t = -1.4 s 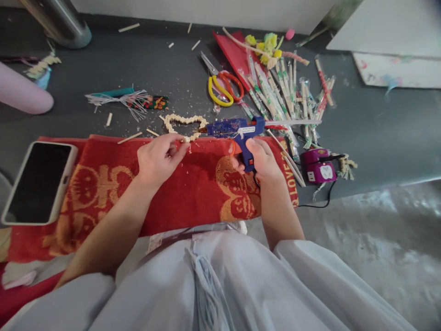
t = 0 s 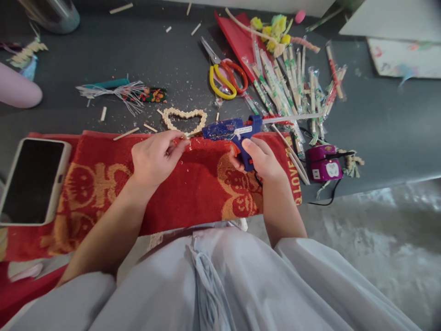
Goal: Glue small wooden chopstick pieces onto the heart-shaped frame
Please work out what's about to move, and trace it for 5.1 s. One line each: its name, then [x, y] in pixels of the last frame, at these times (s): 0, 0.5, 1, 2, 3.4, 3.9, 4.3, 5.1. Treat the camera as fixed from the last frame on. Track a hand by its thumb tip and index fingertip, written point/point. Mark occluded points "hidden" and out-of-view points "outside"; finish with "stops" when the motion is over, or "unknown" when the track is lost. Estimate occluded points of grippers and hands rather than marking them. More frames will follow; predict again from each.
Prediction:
blue hot glue gun: [237, 131] [238, 130] [243, 127] [243, 141] stops
small wooden chopstick piece: [187, 136] [188, 138] [188, 137] [174, 121] [181, 116] [173, 127] [187, 138] [214, 162]
left hand: [185, 140]/[181, 137] [186, 142]/[182, 136] [185, 141]/[181, 137] [183, 150]/[181, 153] [185, 152]/[183, 161] [174, 142]/[178, 147] [180, 146]/[191, 120] [165, 197]/[161, 203]
right hand: [241, 137]/[235, 158] [242, 137]/[235, 158] [248, 134]/[242, 153] [227, 132]/[225, 124] [186, 123]/[187, 121] [185, 127]/[190, 127] [197, 136]/[201, 133] [217, 156]/[213, 154]

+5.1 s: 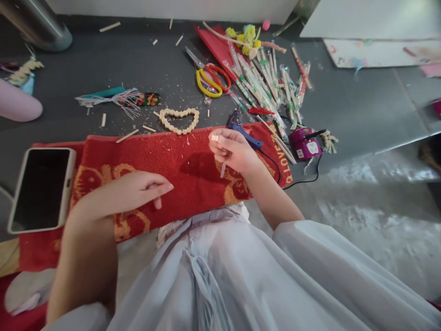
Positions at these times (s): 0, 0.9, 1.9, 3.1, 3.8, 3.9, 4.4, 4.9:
blue hot glue gun: [238, 128] [238, 128] [236, 132] [224, 151] stops
small wooden chopstick piece: [215, 138] [187, 146] [184, 140] [179, 136] stops
left hand: [172, 186]/[169, 193] [188, 151]/[191, 146] [183, 144]/[187, 142] [178, 141]/[180, 136] stops
right hand: [215, 138]/[211, 141] [187, 148]/[184, 149] [238, 144]/[242, 127] [229, 165]/[214, 166] stops

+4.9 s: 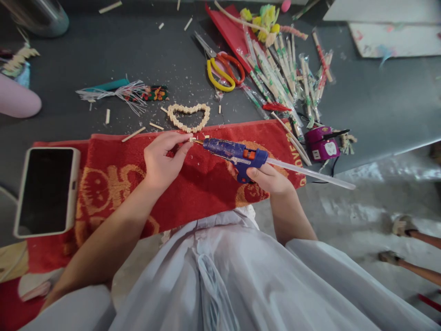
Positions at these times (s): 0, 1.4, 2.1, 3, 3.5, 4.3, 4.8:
blue hot glue gun: [240, 155] [249, 133] [252, 121] stops
left hand: [188, 142]/[191, 137] [189, 144]/[191, 141] [191, 147]/[186, 146] [186, 151]/[188, 141] [190, 149]/[192, 140] [191, 145]/[191, 148] [192, 137]/[192, 142]
right hand: [246, 169]/[226, 170] [250, 147]/[255, 139] [203, 135]/[197, 129] [197, 146]/[196, 138] [200, 142]/[196, 139] [203, 139]/[193, 130] [202, 132]/[194, 131]

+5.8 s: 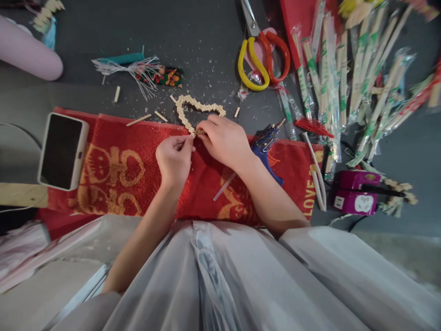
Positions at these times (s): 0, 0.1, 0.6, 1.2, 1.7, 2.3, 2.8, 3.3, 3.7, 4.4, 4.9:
heart-shaped wooden frame: [201, 115] [201, 115] [201, 115] [201, 114] [201, 115] [201, 116] [201, 117] [201, 117] [198, 118] [196, 119] [196, 122]
left hand: [191, 136]/[194, 141] [190, 136]/[194, 142] [192, 141]/[189, 140] [192, 142]/[191, 141] [193, 143]/[194, 149] [196, 134]/[197, 143] [196, 136]/[196, 148] [194, 134]/[194, 146] [194, 133]/[192, 148] [193, 141]/[193, 149] [194, 144]/[195, 154]
right hand: [203, 132]/[199, 133] [203, 133]/[200, 134] [206, 133]/[200, 134] [205, 133]/[201, 136] [203, 133]/[201, 139] [204, 133]/[201, 136] [203, 133]/[202, 138] [203, 133]/[201, 137] [201, 134]/[198, 138] [200, 134]/[197, 137] [199, 137]/[199, 143]

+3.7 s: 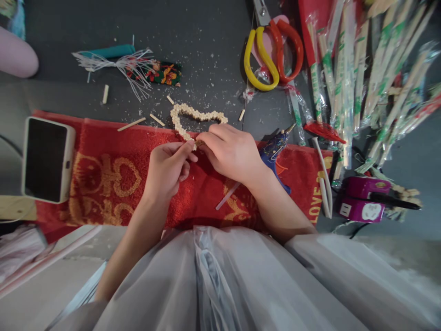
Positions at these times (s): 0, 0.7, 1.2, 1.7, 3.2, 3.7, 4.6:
left hand: [195, 140]/[193, 157] [194, 149]/[194, 157] [195, 152]/[196, 164] [178, 153]/[180, 159] [180, 157]/[181, 144] [192, 155]/[200, 141] [191, 156]/[196, 136]
right hand: [203, 142]/[198, 144] [202, 142]/[197, 143] [201, 145]/[200, 149] [207, 151]/[201, 146] [223, 155]/[221, 141] [213, 147]/[205, 142] [206, 154]/[205, 142]

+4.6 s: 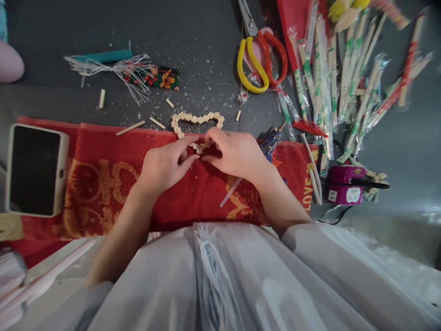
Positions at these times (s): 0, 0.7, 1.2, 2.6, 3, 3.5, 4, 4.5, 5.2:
heart-shaped wooden frame: [198, 131] [199, 130] [198, 130] [199, 131] [200, 134] [203, 142] [203, 143] [202, 142] [192, 136]
small wooden chopstick piece: [199, 151] [200, 151] [201, 151] [202, 151] [206, 152] [208, 160] [207, 161] stops
left hand: [193, 157]/[196, 138] [190, 153]/[202, 146] [189, 152]/[202, 144] [183, 141]/[185, 132] [185, 155]/[189, 158] [203, 151]/[197, 158] [203, 153]/[194, 159] [203, 155]/[195, 161] [195, 154]/[185, 157]
right hand: [207, 154]/[206, 143] [204, 151]/[208, 157] [200, 156]/[209, 157] [201, 155]/[206, 159] [205, 158]/[209, 163] [208, 166]/[212, 171] [209, 168]/[210, 174] [212, 169]/[210, 174] [204, 170]/[204, 170]

